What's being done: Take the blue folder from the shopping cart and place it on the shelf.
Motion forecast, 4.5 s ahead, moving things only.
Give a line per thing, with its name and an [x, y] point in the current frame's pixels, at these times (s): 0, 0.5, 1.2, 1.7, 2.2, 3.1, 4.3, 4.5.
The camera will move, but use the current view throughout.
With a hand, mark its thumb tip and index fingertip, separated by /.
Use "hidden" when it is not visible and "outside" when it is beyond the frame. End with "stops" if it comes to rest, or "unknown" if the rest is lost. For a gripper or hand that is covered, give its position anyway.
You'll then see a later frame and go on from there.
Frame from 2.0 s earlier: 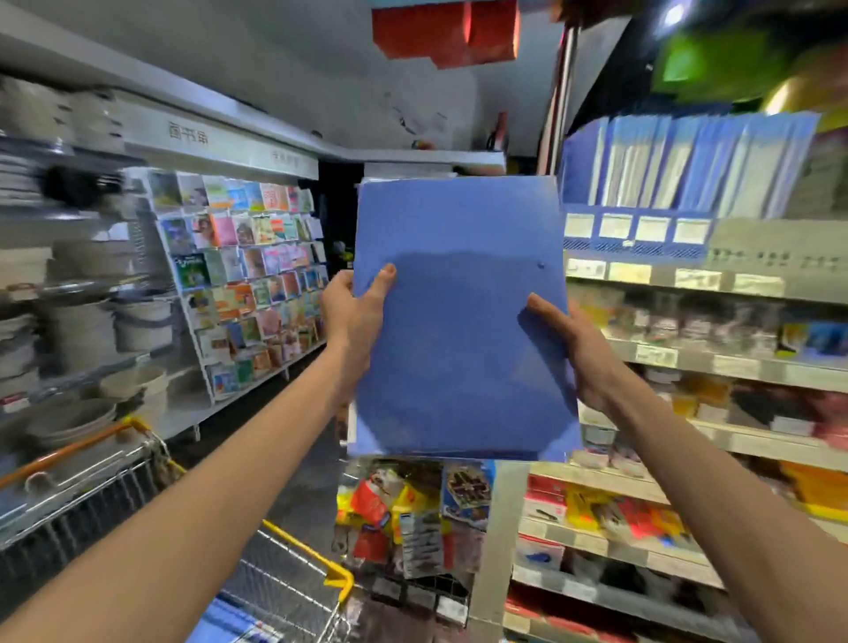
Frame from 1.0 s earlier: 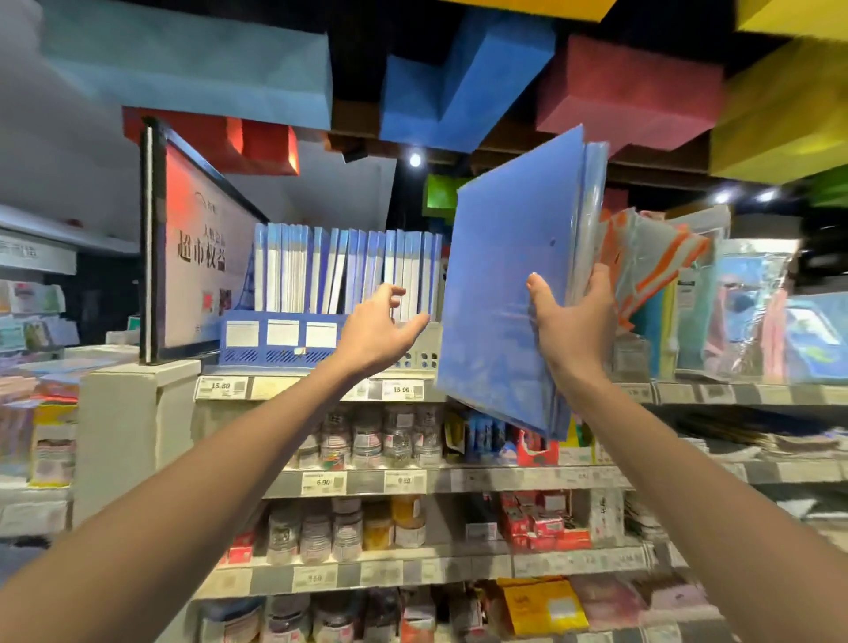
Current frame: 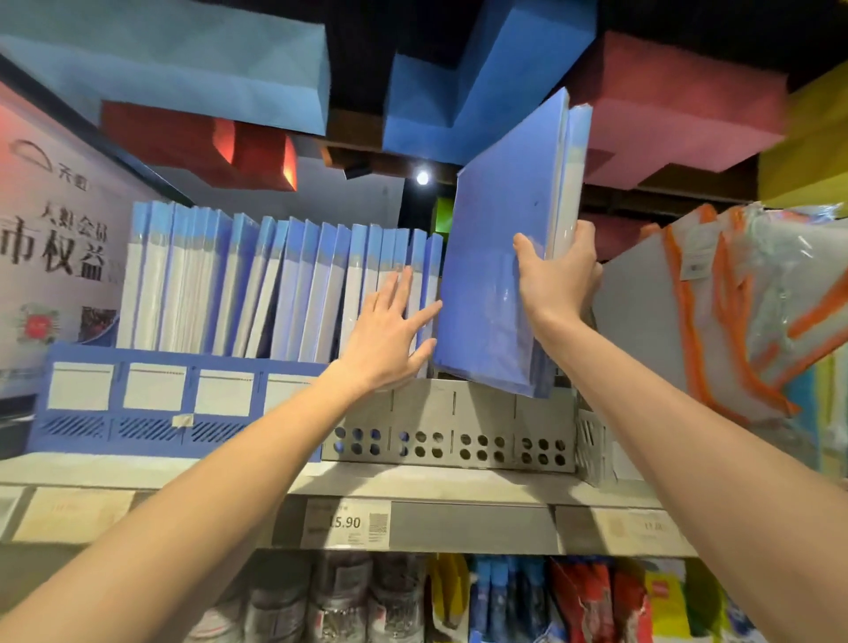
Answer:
pair of blue folders: [510, 252] [490, 246] [467, 272] [469, 287] [455, 297] [447, 303] stops
left hand: [442, 334]/[445, 290] [429, 328]/[430, 283] [422, 332]/[426, 286] [421, 333]/[424, 286] [420, 332]/[422, 285] [427, 323]/[436, 281] [417, 358]/[419, 301] [395, 385]/[395, 331]
right hand: [539, 232]/[562, 234] [495, 227]/[523, 228] [458, 268]/[482, 268] [463, 285]/[478, 288] [443, 307]/[468, 295] [445, 323]/[436, 317] [471, 354]/[462, 346] [460, 406]/[452, 392]

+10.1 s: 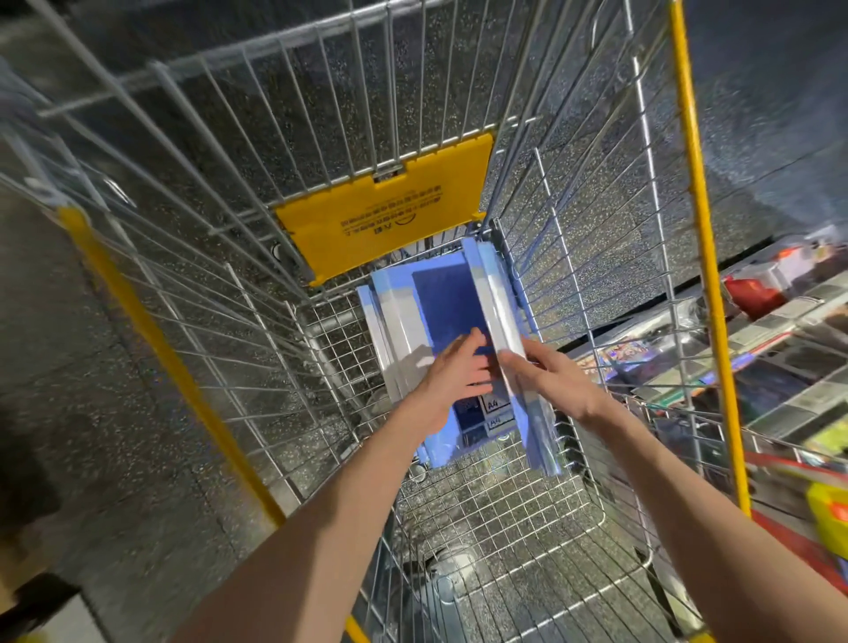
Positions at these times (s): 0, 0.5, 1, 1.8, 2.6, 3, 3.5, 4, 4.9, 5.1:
blue plastic folder: [525, 351] [557, 334] [644, 403] hidden hidden hidden hidden hidden hidden hidden
blue plastic folder: [505, 355] [542, 343] [667, 431] hidden hidden hidden hidden hidden hidden hidden
left hand: [483, 333]/[496, 344] [483, 306]/[490, 321] [565, 394]/[519, 371] unknown
right hand: [495, 361]/[499, 348] [560, 347]/[577, 356] outside unknown

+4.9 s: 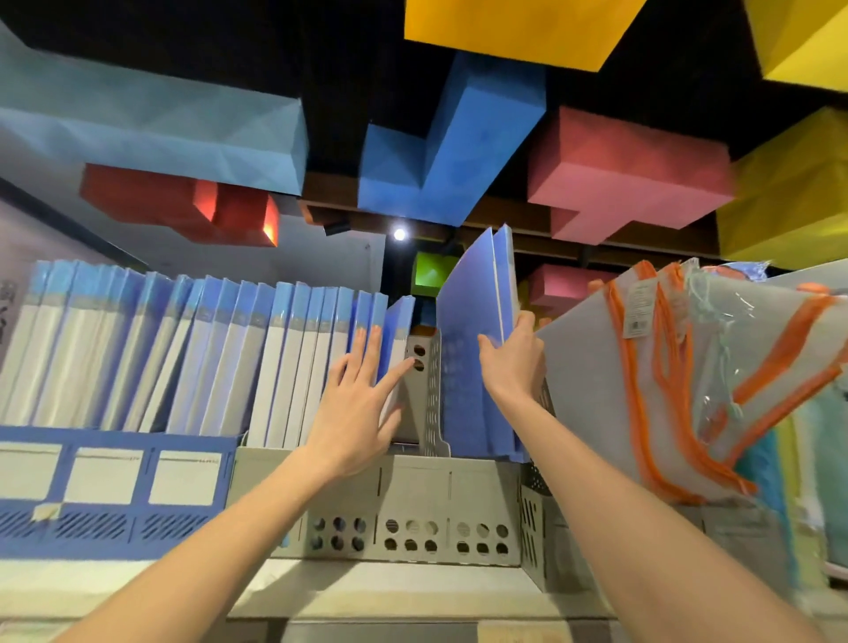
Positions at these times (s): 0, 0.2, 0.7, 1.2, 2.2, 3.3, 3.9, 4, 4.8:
blue plastic folder: [490, 345] [493, 345] [489, 347] [542, 333] [615, 268] [506, 289] [529, 307] [507, 313] [409, 337]
blue plastic folder: [470, 345] [470, 348] [465, 351] [481, 363] stops
left hand: [400, 402]/[409, 350] [401, 402]/[410, 350] [403, 406]/[410, 351] [429, 410]/[423, 358] [526, 391]/[502, 345] [436, 395]/[437, 340] [395, 421]/[409, 353] [386, 419]/[399, 354] [382, 418]/[387, 363]
right hand: [489, 332]/[511, 328] [482, 338]/[512, 329] [498, 344]/[503, 376] [573, 317]/[569, 359] [713, 251]/[719, 330] [568, 271]/[563, 325] [599, 287]/[600, 343] [574, 292]/[574, 345] [425, 332]/[429, 372]

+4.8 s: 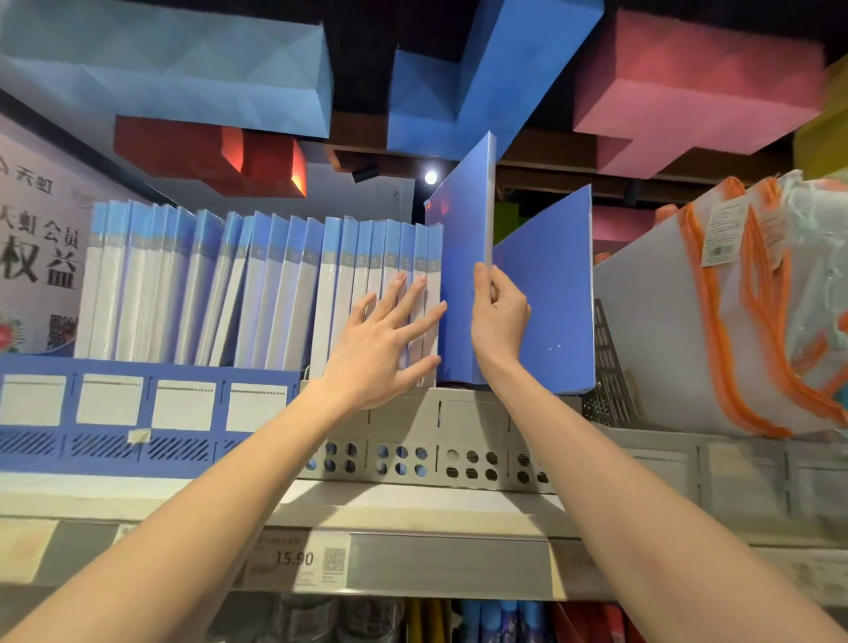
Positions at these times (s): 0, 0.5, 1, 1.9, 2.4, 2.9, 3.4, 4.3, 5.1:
blue plastic folder: [464, 272] [451, 281] [449, 302] stops
blue plastic folder: [546, 294] [546, 294] [546, 294] [537, 296] [533, 270] [522, 297] [532, 310] [534, 325] [566, 323]
left hand: [438, 353]/[441, 299] [438, 353]/[441, 299] [435, 350]/[438, 298] [457, 328]/[459, 280] [457, 330]/[456, 278] [456, 329]/[456, 278] [454, 329]/[453, 278] [448, 333]/[448, 288] [400, 427]/[404, 374]
right hand: [482, 265]/[486, 306] [452, 292]/[452, 288] [442, 342]/[449, 329] [555, 296]/[556, 295] [542, 286]/[543, 288] [535, 318]/[536, 313] [545, 341]/[554, 323] [549, 337]/[561, 329] [529, 441]/[531, 413]

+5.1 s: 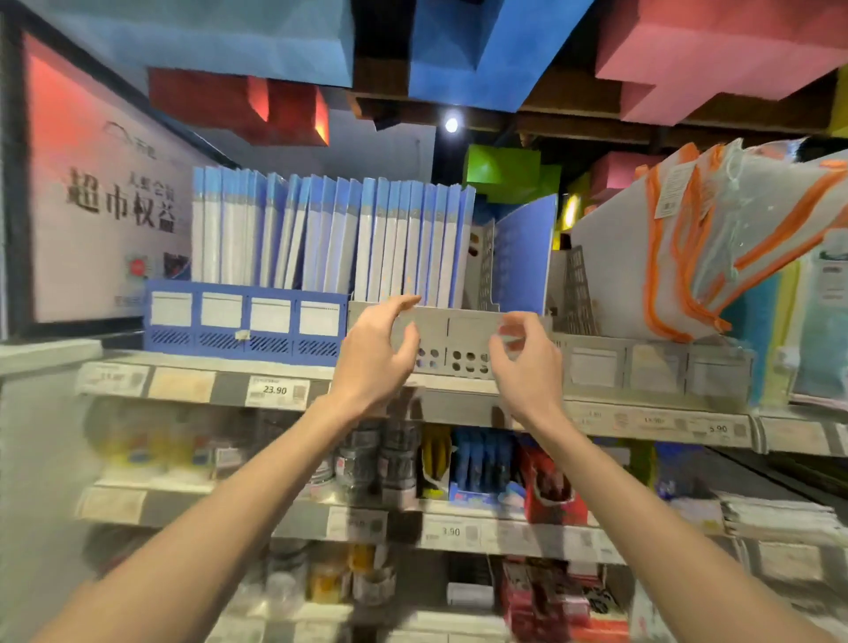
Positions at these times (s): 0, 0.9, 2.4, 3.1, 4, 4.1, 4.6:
right hand: [495, 337]/[498, 321] outside unknown

